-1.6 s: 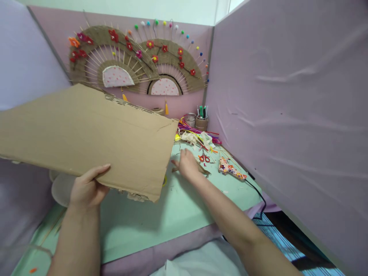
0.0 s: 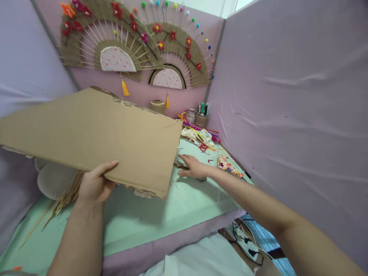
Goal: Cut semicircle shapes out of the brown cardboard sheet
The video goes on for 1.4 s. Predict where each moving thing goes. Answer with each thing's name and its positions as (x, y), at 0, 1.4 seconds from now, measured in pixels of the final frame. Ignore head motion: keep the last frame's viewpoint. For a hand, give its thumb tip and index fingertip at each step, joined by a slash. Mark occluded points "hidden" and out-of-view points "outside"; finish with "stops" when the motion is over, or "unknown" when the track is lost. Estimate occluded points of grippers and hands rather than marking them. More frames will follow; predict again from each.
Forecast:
brown cardboard sheet: (108, 136) (140, 148)
left hand: (118, 163)/(115, 159) (123, 171)/(124, 160)
right hand: (180, 170)/(180, 154) (239, 248)/(243, 259)

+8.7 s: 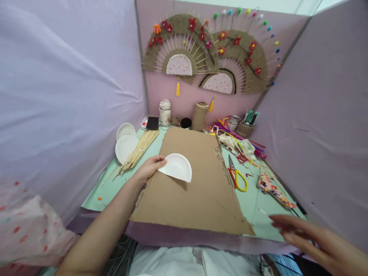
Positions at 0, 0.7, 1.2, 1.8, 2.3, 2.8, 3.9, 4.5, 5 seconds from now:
brown cardboard sheet: (191, 176) (188, 167) (188, 161) (190, 160) stops
white half paper plate: (177, 167) (166, 154) (181, 179) (199, 176) (181, 184) (176, 185) (175, 186) (179, 185) (179, 186)
left hand: (169, 160)/(167, 161) (157, 152)/(154, 152) (194, 180)/(196, 181) (178, 205)/(176, 179) (159, 184)/(160, 171) (156, 200)/(167, 192) (168, 198)/(169, 180) stops

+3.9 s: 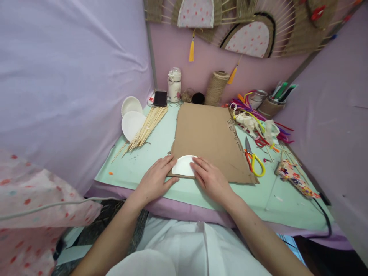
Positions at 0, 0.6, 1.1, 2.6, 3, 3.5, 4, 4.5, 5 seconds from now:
right hand: (196, 173)/(189, 165) (206, 175)/(196, 168) (206, 176)/(197, 170) (205, 179)/(198, 171) (205, 179)/(198, 171) (205, 179)/(198, 171) (205, 179)/(198, 169) (205, 179)/(198, 165) (205, 178)/(198, 165)

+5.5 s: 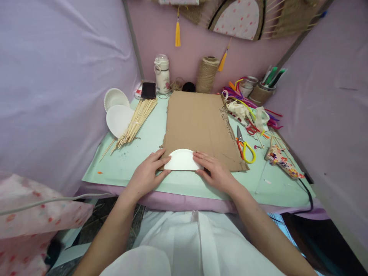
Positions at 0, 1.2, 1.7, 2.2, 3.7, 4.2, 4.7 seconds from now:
left hand: (170, 169)/(171, 157) (198, 178)/(195, 157) stops
right hand: (197, 170)/(191, 158) (197, 170)/(189, 158) (208, 164)/(201, 153) (220, 153)/(224, 161) (259, 78)/(264, 77) (259, 77)/(265, 76) (291, 46)/(292, 46)

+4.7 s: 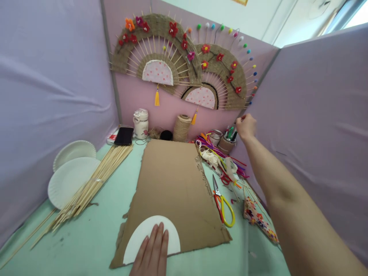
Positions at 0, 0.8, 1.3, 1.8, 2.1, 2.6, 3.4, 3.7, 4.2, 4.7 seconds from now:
red pen: (239, 123) (184, 192) (190, 185) (183, 227) (183, 229) (183, 229) (151, 225) (133, 235) (129, 241) (128, 240)
right hand: (240, 120)/(241, 119) (193, 183)/(189, 179) (185, 191)/(182, 190) (177, 241)/(170, 234) (176, 242)/(169, 235) (176, 243)/(169, 237) (143, 227)/(136, 232) (122, 240)/(129, 243) (118, 246)/(126, 249) (117, 249)/(126, 253)

